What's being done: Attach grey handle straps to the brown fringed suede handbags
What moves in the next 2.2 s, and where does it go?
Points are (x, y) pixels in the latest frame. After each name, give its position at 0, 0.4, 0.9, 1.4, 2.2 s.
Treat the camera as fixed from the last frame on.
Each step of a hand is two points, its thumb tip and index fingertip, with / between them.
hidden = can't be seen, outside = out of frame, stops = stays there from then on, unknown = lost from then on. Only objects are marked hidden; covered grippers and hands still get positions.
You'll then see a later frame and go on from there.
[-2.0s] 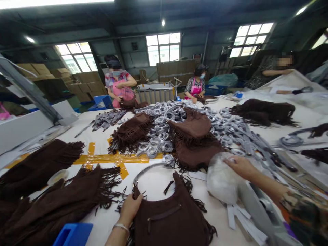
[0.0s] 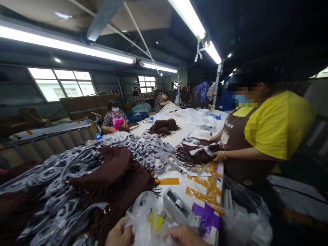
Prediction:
white plastic bag with yellow smiley: (150, 222) (157, 235) outside outside outside

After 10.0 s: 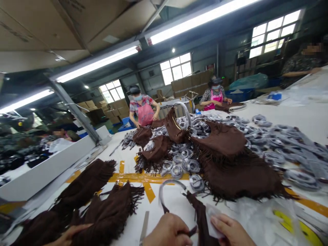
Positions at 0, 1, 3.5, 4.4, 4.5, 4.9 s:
brown fringed handbag with grey-wrapped handle: (201, 226) outside outside outside outside outside
small translucent wrapping sheet: (214, 220) (222, 236) (235, 240) outside outside outside
left hand: (190, 245)/(190, 245) outside unknown
right hand: (210, 220)/(210, 231) (219, 226)/(220, 233) outside outside outside outside

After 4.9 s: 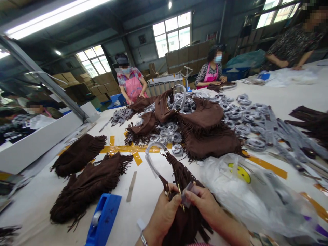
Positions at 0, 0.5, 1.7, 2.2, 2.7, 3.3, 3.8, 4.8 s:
brown fringed handbag with grey-wrapped handle: (187, 212) (187, 211) (191, 200) (190, 183) (189, 187) (187, 207) (187, 209) (184, 208)
small translucent wrapping sheet: (188, 194) (189, 193) (194, 207) (194, 200) (195, 193) (187, 194) (185, 199) (184, 197)
left hand: (180, 196)/(178, 194) (182, 210)/(179, 192) (183, 213)/(186, 211) unknown
right hand: (184, 192)/(184, 199) (185, 191)/(186, 196) (186, 210)/(193, 220) (200, 189)/(199, 191) (184, 198)/(186, 201) (187, 187)/(187, 200) (183, 192)/(183, 196) (186, 192)/(186, 200)

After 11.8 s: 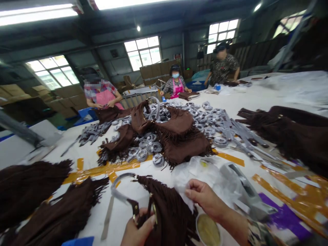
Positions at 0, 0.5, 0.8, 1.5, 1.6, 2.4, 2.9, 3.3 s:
brown fringed handbag with grey-wrapped handle: hidden (161, 237) (159, 239) (164, 241) (163, 239) (164, 233) (165, 232) (164, 235)
small translucent wrapping sheet: (183, 188) (153, 223) (158, 227) (171, 204) (171, 203) (168, 196) (168, 196) (164, 205)
right hand: (186, 191)/(188, 193) (154, 238)/(159, 242) (168, 245)/outside (169, 209)/(177, 215) (169, 202)/(176, 209) (164, 198)/(170, 210) (164, 204)/(176, 214) (160, 216)/(174, 223)

